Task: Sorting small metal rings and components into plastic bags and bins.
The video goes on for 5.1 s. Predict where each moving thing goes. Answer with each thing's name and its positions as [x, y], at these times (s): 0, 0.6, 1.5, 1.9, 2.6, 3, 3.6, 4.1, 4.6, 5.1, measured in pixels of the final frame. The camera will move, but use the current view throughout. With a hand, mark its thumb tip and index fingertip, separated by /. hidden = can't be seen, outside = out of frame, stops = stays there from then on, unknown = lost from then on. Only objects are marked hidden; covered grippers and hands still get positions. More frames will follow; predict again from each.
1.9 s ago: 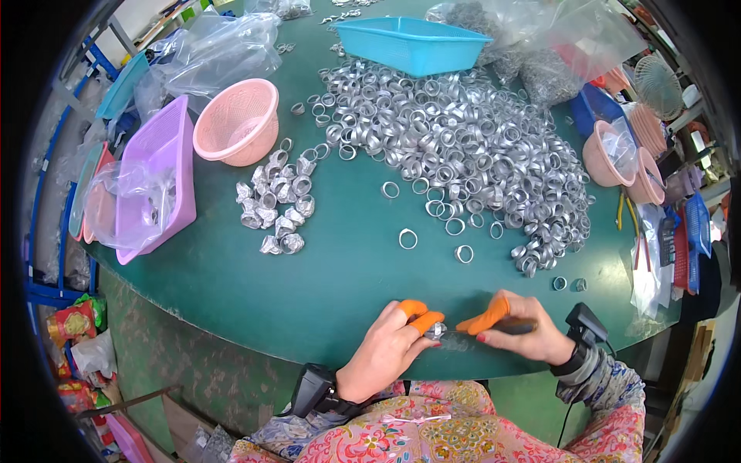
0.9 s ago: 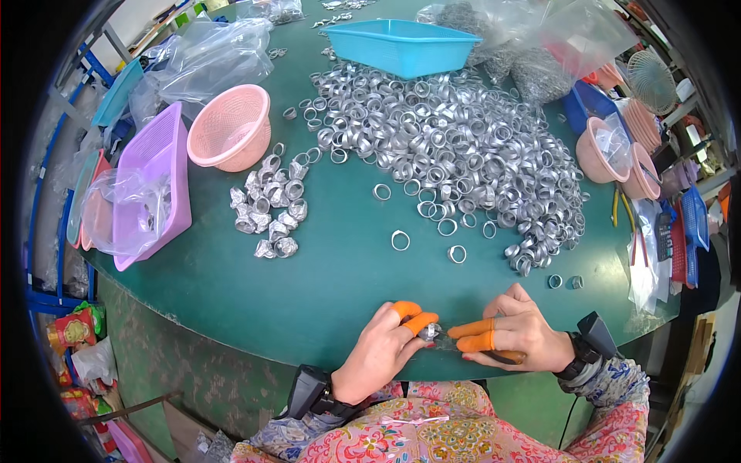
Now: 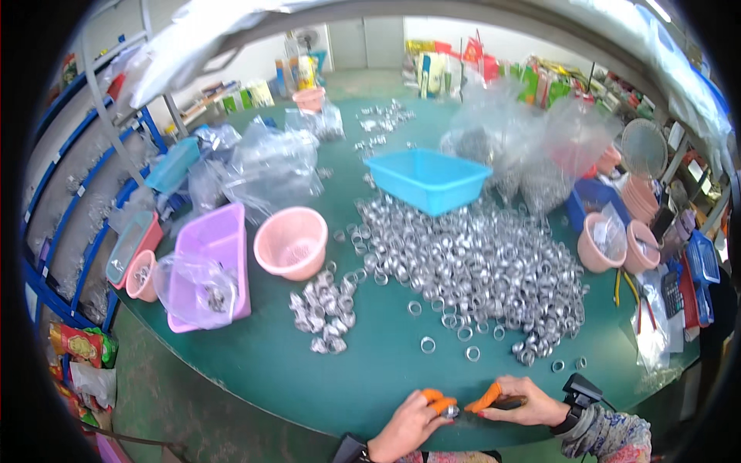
chunky silver ring: [450, 411] [449, 402] [450, 404] [449, 403] [448, 404] [450, 403] [236, 415] [193, 384] [219, 369] [349, 391]
small dark-handled file: [492, 404] [495, 407] [496, 402] [495, 402] [491, 404] [498, 394] [511, 377] [517, 379] [518, 378] [489, 392]
left hand: [450, 421]/[453, 402] [446, 411]/[452, 390] [446, 413]/[453, 393] [445, 413]/[453, 392] [446, 413]/[452, 393] [446, 412]/[452, 391] [243, 420]/[235, 407] [198, 392]/[188, 377] [218, 376]/[207, 364] [344, 399]/[341, 378]
right hand: [482, 418]/[476, 404] [483, 413]/[478, 400] [481, 416]/[478, 407] [482, 416]/[480, 404] [480, 413]/[476, 404] [489, 401]/[485, 393] [505, 381]/[506, 370] [510, 381]/[511, 371] [512, 380]/[513, 371] [479, 395]/[479, 384]

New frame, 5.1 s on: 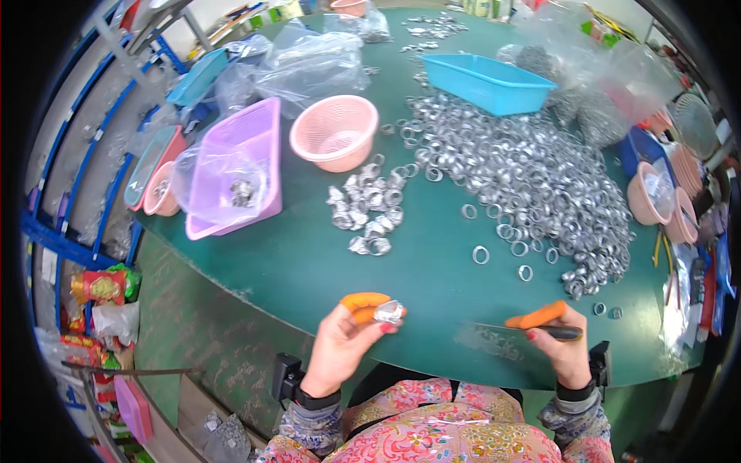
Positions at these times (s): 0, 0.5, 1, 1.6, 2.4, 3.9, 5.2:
chunky silver ring: [390, 313] [457, 335] [456, 332] [454, 331] [456, 329] [454, 328] [393, 302]
small dark-handled file: [541, 331] [514, 349] [504, 345] [508, 330] [507, 331] [506, 326] [584, 322]
left hand: [383, 322]/[383, 297] [448, 346]/[458, 318] [448, 344]/[459, 318] [447, 341]/[459, 318] [448, 339]/[459, 316] [447, 337]/[458, 313] [386, 313]/[389, 291]
right hand: [530, 333]/[532, 320] [491, 357]/[495, 340] [486, 355]/[484, 340] [491, 347]/[489, 333] [484, 349]/[485, 336] [491, 339]/[488, 328] [552, 331]/[548, 316]

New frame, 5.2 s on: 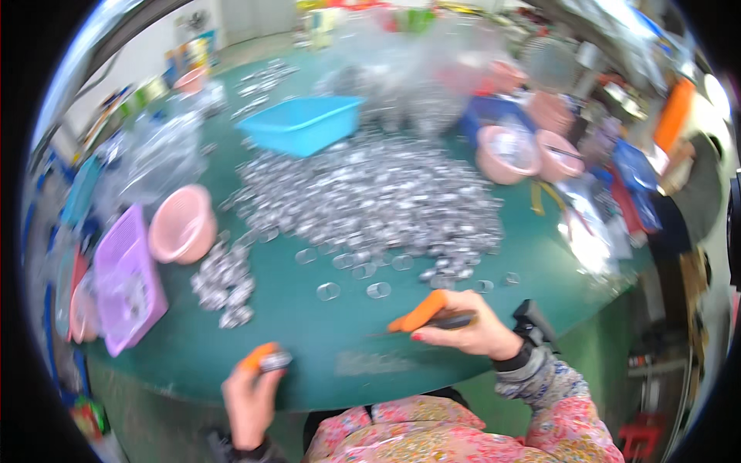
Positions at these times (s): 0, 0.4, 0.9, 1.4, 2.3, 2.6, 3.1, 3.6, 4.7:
chunky silver ring: [274, 361] [248, 357] [217, 349] [191, 301] hidden hidden hidden hidden hidden
small dark-handled file: [438, 323] [495, 318] [614, 256] [576, 207] [600, 240] [607, 252] stops
black pen: [564, 152] [564, 152] [564, 152] [564, 152] [564, 152] [564, 152] [564, 152] [574, 152] [451, 339]
left hand: [274, 372]/[267, 353] [224, 375]/[217, 363] [220, 358]/[207, 339] [200, 306]/[186, 294] [238, 334]/[228, 302] [277, 329]/[279, 301] [257, 331]/[258, 302] [248, 327]/[247, 304] [395, 332]/[405, 320]
right hand: [415, 340]/[405, 327] [514, 318]/[511, 306] [617, 253]/[616, 246] [574, 217]/[574, 202] [267, 317]/[245, 276] [534, 226]/[537, 214] [570, 161]/[570, 154] [571, 155]/[572, 150] [437, 346]/[425, 332]

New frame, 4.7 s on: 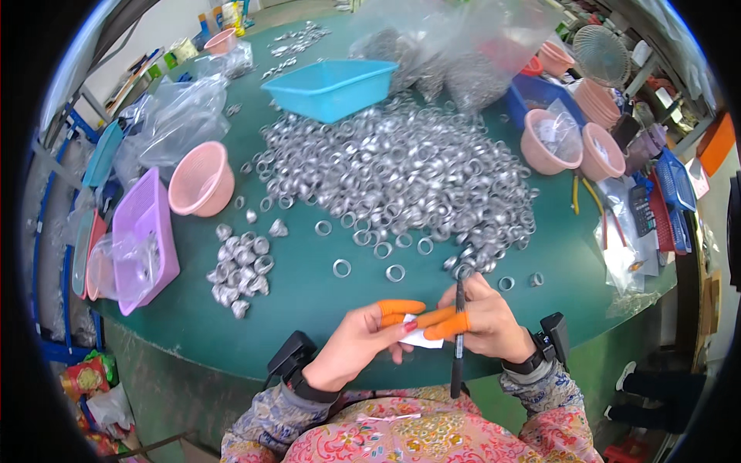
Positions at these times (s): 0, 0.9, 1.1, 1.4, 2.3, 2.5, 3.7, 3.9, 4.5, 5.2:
black pen: [459, 338] [408, 316] [397, 319] [399, 320] [410, 317] [424, 316] [606, 150] [604, 152] [581, 169] [581, 169]
small white paper label: [421, 332] [381, 315] [381, 316] [380, 316] [383, 315] [380, 316] [360, 326] [377, 319] [366, 310] [366, 310]
handful of chunky silver rings: hidden hidden hidden hidden hidden hidden hidden hidden [244, 267] [250, 281]
left hand: [403, 320]/[416, 307] [374, 369]/[373, 333] [375, 369]/[374, 335] [376, 369]/[374, 335] [375, 367]/[375, 333] [372, 368]/[371, 332] [343, 347]/[347, 332] [358, 343]/[359, 329] [274, 323]/[233, 285] [248, 317]/[223, 289]
right hand: [444, 340]/[434, 325] [386, 301]/[392, 307] [381, 305]/[392, 312] [384, 307]/[396, 315] [397, 293]/[402, 301] [427, 283]/[427, 280] [610, 150]/[611, 150] [629, 143]/[638, 138] [323, 326]/[285, 288] [269, 306]/[237, 283]

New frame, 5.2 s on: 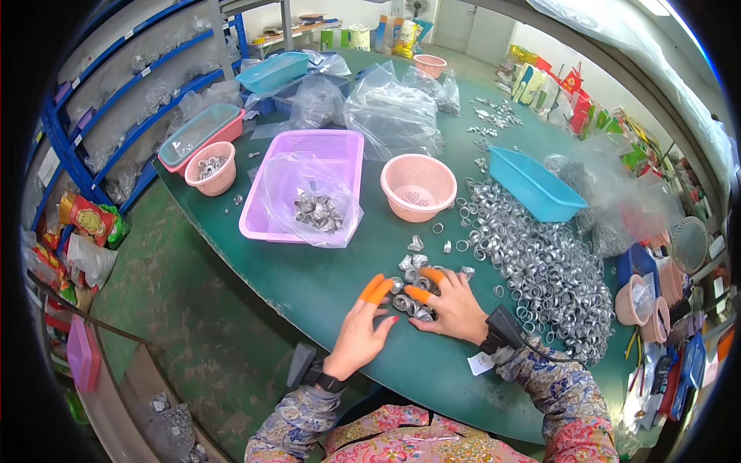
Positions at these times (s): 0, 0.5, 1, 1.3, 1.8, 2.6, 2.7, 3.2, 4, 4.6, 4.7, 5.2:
handful of chunky silver rings: [419, 296] [420, 296] [430, 268] [369, 203] hidden hidden hidden hidden hidden hidden hidden hidden
handful of chunky silver rings: hidden hidden [399, 277] [399, 277] [399, 277] [397, 274] [399, 270] [302, 190] hidden hidden hidden hidden
handful of chunky silver rings: hidden hidden [447, 311] [447, 311] [447, 311] [447, 311] [447, 311] [447, 311] [447, 311] [472, 277] [489, 253] [349, 132]
chunky silver ring: hidden hidden [471, 340] [471, 340] [471, 340] [471, 340] [471, 340] [471, 340] [471, 340] [482, 325] hidden hidden
left hand: [393, 322]/[388, 287] [309, 221]/[299, 243] [301, 214]/[310, 245] [296, 222]/[308, 253] [283, 221]/[301, 250] [341, 287]/[336, 277] [316, 258]/[299, 259] [286, 224]/[292, 242] [429, 323]/[436, 290] [477, 347]/[481, 324] [479, 343]/[486, 324] [307, 212]/[306, 189]
right hand: [415, 323]/[407, 290] [419, 318]/[412, 293] [426, 284]/[419, 261] [358, 196]/[342, 188] [360, 197]/[349, 190] [392, 295]/[383, 275] [394, 286]/[385, 270] [290, 188]/[288, 177] [451, 328]/[455, 275] [464, 280]/[462, 262] [484, 250]/[479, 240] [330, 141]/[332, 113]

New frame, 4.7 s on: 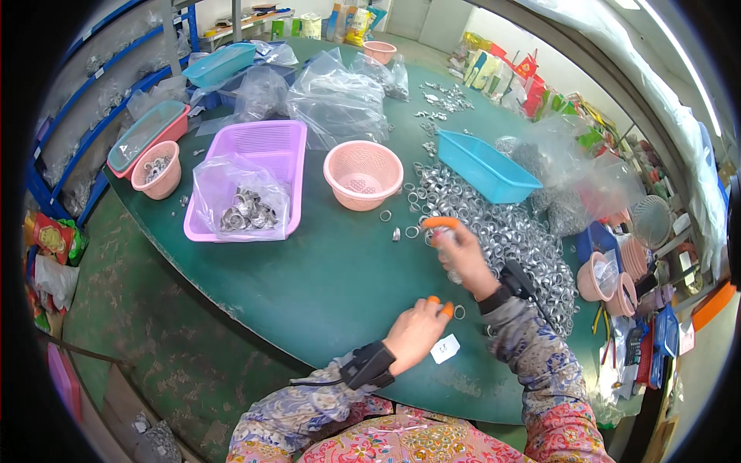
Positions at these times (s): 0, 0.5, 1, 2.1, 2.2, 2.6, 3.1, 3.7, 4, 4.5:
handful of chunky silver rings: [442, 237] [283, 118] hidden hidden hidden hidden hidden hidden hidden hidden
left hand: [440, 329]/[446, 310] [250, 207]/[248, 182] [235, 224]/[222, 229] [332, 461]/[313, 452] outside/[315, 453] [328, 452]/[318, 448] [349, 460]/[349, 461] [259, 391]/[260, 393] [256, 398]/[257, 400] [247, 403]/[249, 405]
right hand: [438, 235]/[431, 224] [266, 130]/[270, 101] [276, 181]/[282, 164] [318, 341]/[308, 342] [319, 343]/[309, 344] [323, 322]/[312, 327] [256, 304]/[259, 296] [310, 252]/[306, 240] [302, 249]/[297, 242] [354, 224]/[357, 220]

